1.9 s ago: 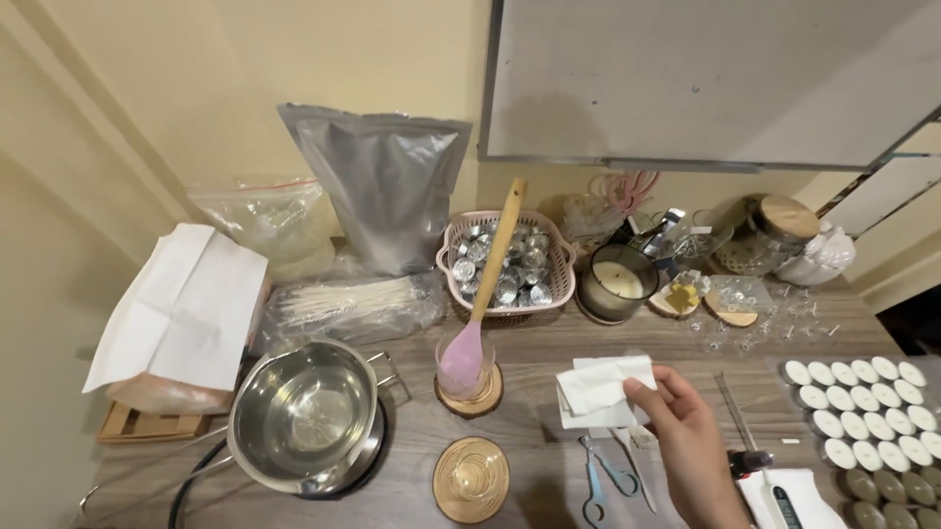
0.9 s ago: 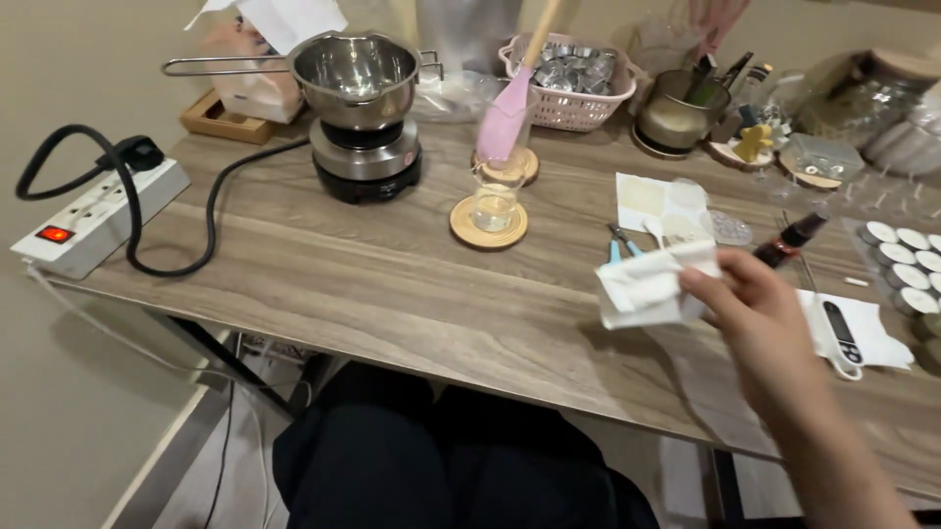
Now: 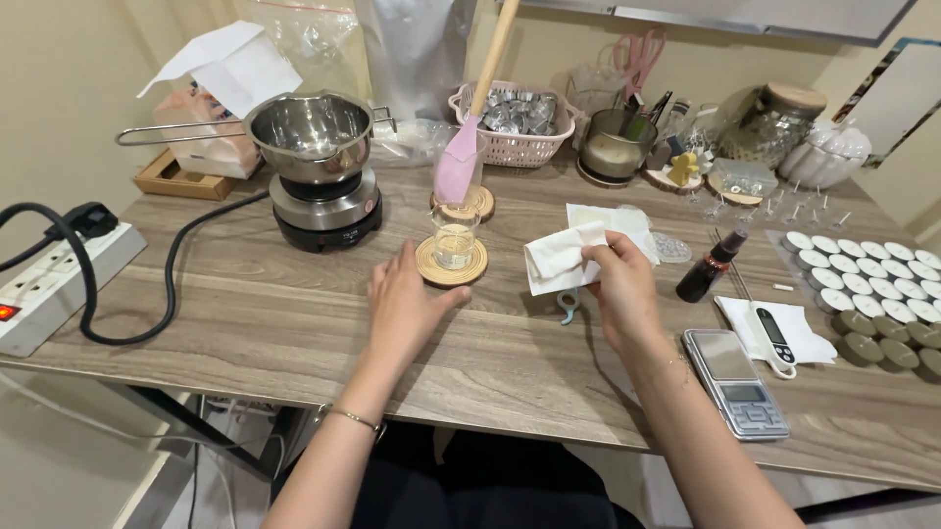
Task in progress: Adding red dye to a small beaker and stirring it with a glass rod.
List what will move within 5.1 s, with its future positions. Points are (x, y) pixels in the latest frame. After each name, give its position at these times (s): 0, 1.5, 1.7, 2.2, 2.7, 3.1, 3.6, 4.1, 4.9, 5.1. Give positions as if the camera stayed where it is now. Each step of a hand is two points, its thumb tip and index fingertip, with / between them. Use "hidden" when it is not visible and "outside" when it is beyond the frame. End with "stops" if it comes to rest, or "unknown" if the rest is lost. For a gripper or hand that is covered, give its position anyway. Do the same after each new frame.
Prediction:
folded white tissue: (565, 259) (690, 384) (766, 386) (851, 410) (807, 386) stops
blue-handled wick clippers: (568, 303) (568, 303) (568, 303) (568, 303) (568, 303) (576, 283) (582, 321) (593, 335) (603, 293) (635, 233)
left hand: (470, 301)/(403, 241) (646, 384)/(638, 379) (721, 395)/(701, 374) (708, 381)/(703, 371) (602, 306)/(596, 296) (580, 317)/(563, 304) (585, 315)/(575, 316) (588, 310)/(581, 319) (593, 281)/(592, 271) (617, 244)/(612, 234)
right hand: (590, 250)/(585, 237) (728, 374)/(724, 379) (798, 388)/(803, 400) (899, 409)/(890, 406) (761, 317)/(786, 317) (606, 277)/(609, 273) (596, 301)/(597, 300) (588, 303)/(589, 291) (598, 297)/(604, 293) (642, 237)/(641, 234)

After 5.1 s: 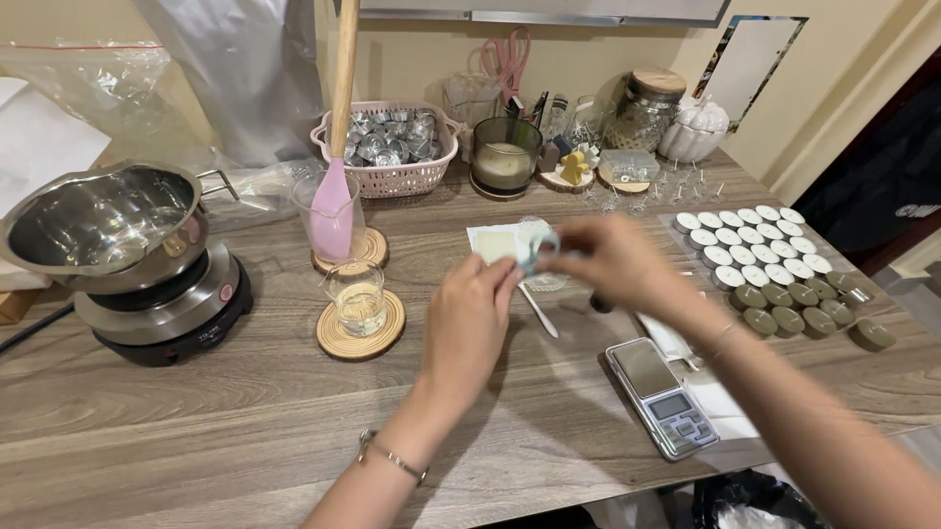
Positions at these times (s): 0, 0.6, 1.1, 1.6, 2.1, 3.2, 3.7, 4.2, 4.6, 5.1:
blue-handled wick clippers: (538, 254) (561, 77) hidden hidden hidden hidden hidden hidden hidden hidden
clear plastic pipette: hidden hidden hidden hidden (584, 57) (577, 281) (578, 280) (671, 189) (649, 226) (559, 241)
small red dye bottle: (601, 301) (601, 301) (601, 301) (601, 301) (601, 301) (601, 301) (601, 301) (601, 301) (595, 262) (507, 287)
black spray cap with dip tube: (631, 255) (631, 255) (631, 255) (631, 255) (631, 255) (631, 255) (631, 255) (631, 255) (624, 222) (529, 232)
left hand: (518, 280)/(512, 266) (501, 240)/(484, 208) (500, 244)/(476, 213) (498, 244)/(475, 214) (503, 238)/(486, 211) (573, 266)/(593, 274) (571, 271)/(594, 278) (588, 284)/(590, 275) (629, 274)/(607, 250) (540, 287)/(530, 298)
right hand: (543, 267)/(543, 261) (564, 70)/(570, 69) (537, 78)/(545, 74) (505, 95)/(501, 86) (637, 37)/(632, 27) (604, 199)/(583, 212) (612, 202)/(588, 215) (706, 194)/(699, 169) (614, 245)/(624, 241) (526, 245)/(518, 262)

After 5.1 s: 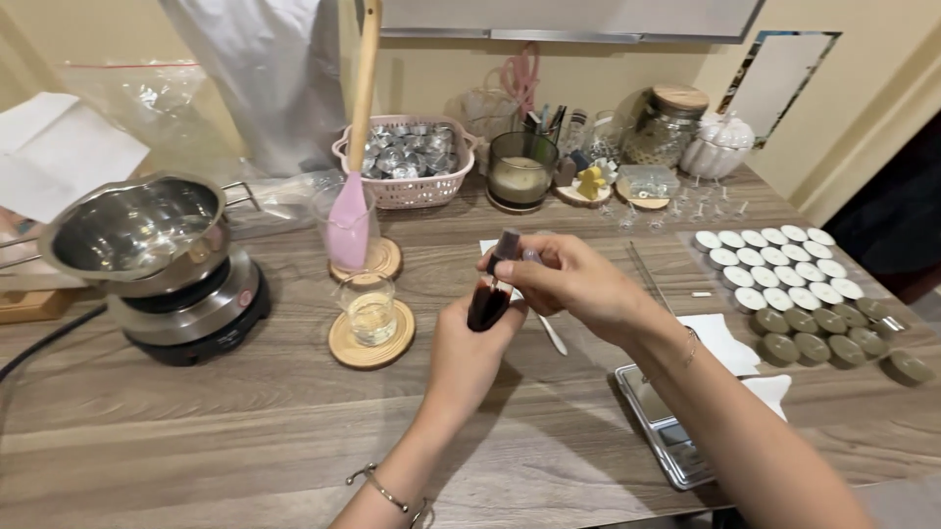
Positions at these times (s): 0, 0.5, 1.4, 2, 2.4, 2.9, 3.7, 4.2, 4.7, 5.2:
clear plastic pipette: (532, 262) (525, 278) (528, 257) (578, 269) (581, 227) (588, 235) (586, 247) (573, 346) (619, 372) hidden
small red dye bottle: (488, 304) (477, 331) (470, 313) (467, 309) (473, 310) (472, 309) (468, 307) (469, 303) (476, 298) (483, 305)
black spray cap with dip tube: (504, 251) (503, 280) (501, 262) (523, 221) (528, 211) (533, 185) (549, 177) (550, 235) (600, 263) (700, 290)
left hand: (516, 306)/(508, 316) (497, 327)/(485, 321) (491, 317)/(454, 303) (487, 314)/(463, 295) (493, 316)/(470, 296) (492, 319)/(469, 294) (489, 314)/(468, 292) (490, 313)/(470, 291) (490, 314)/(474, 287) (503, 321)/(483, 291)
right hand: (498, 265)/(492, 282) (487, 299)/(492, 296) (481, 273)/(490, 280) (520, 227)/(511, 229) (524, 213)/(517, 218) (529, 198)/(516, 191) (549, 180)/(537, 179) (562, 226)/(560, 250) (611, 258)/(598, 267) (704, 304)/(677, 291)

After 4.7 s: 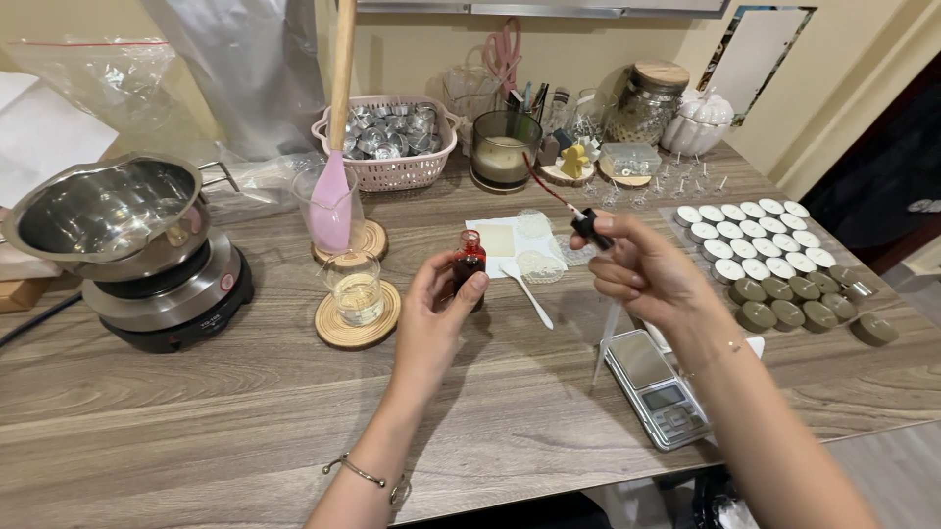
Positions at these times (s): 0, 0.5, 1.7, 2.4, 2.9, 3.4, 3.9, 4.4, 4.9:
clear plastic pipette: (607, 331) hidden hidden hidden hidden (748, 177) (612, 210) (530, 235) (527, 227)
small red dye bottle: (469, 269) (479, 275) (484, 284) (482, 286) (484, 284) (488, 288) (488, 292) (494, 285) (497, 283)
black spray cap with dip tube: (588, 226) (682, 250) (727, 354) (606, 266) (600, 268) (603, 281) stops
left hand: (483, 279)/(466, 256) (496, 285)/(476, 260) (504, 297)/(479, 269) (499, 300)/(476, 273) (503, 298)/(481, 273) (503, 302)/(488, 275) (505, 309)/(489, 275) (500, 315)/(490, 268) (499, 315)/(487, 270)
right hand: (598, 222)/(586, 232) (686, 264)/(662, 254) (713, 371)/(731, 366) (603, 284)/(610, 268) (596, 290)/(608, 271) (729, 161)/(710, 179) (681, 152)/(641, 193) (522, 208)/(529, 226) (519, 192)/(527, 218)

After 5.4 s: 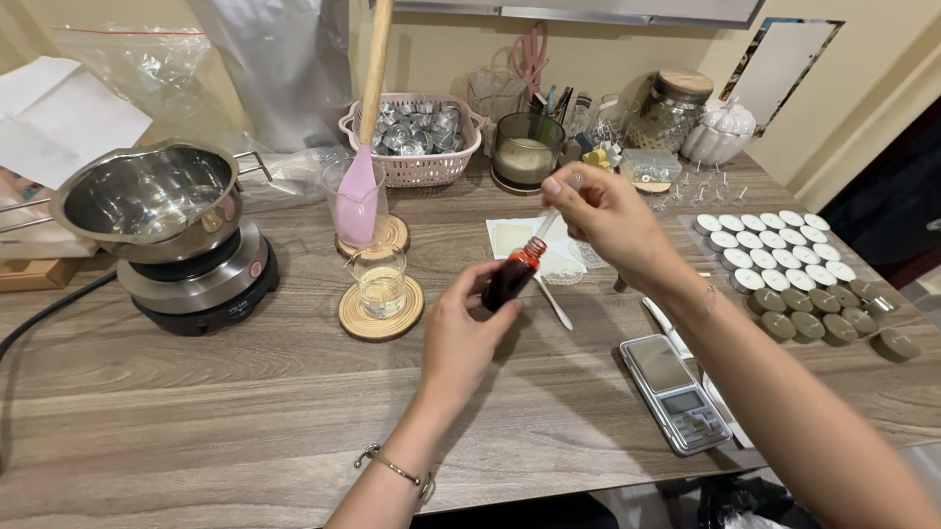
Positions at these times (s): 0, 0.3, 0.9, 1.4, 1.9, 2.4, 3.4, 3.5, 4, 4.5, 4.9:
clear plastic pipette: (547, 223) (553, 227) (546, 226) (545, 228) (542, 224) (540, 221) (532, 217) (531, 217) (532, 203) (544, 183) (550, 164)
right hand: (548, 183)/(546, 209) (550, 190)/(555, 217) (548, 187)/(547, 211) (542, 191)/(547, 219) (549, 183)/(541, 213) (550, 176)/(539, 207) (539, 177)/(530, 197) (537, 179)/(529, 195) (539, 163)/(540, 177) (557, 122)/(560, 141) (566, 94)/(566, 118)

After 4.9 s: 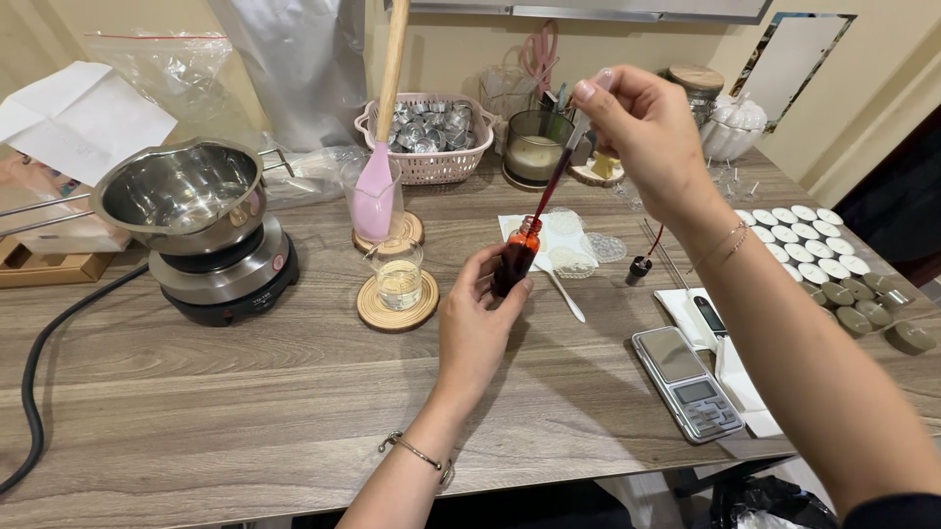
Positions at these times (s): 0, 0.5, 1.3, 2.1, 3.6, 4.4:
clear plastic pipette: (566, 156) (565, 141) (570, 121) (468, 115) (410, 200) (406, 197)
small red dye bottle: (516, 257) (513, 255) (509, 255) (447, 320) (328, 306) (328, 307)
left hand: (529, 283)/(505, 247) (526, 280)/(503, 245) (522, 278)/(497, 245) (462, 347)/(436, 309) (348, 326)/(314, 299) (351, 327)/(317, 300)
right hand: (583, 87)/(583, 111) (577, 73)/(576, 95) (590, 42)/(585, 70) (491, 40)/(492, 71) (400, 136)/(415, 155) (397, 127)/(413, 152)

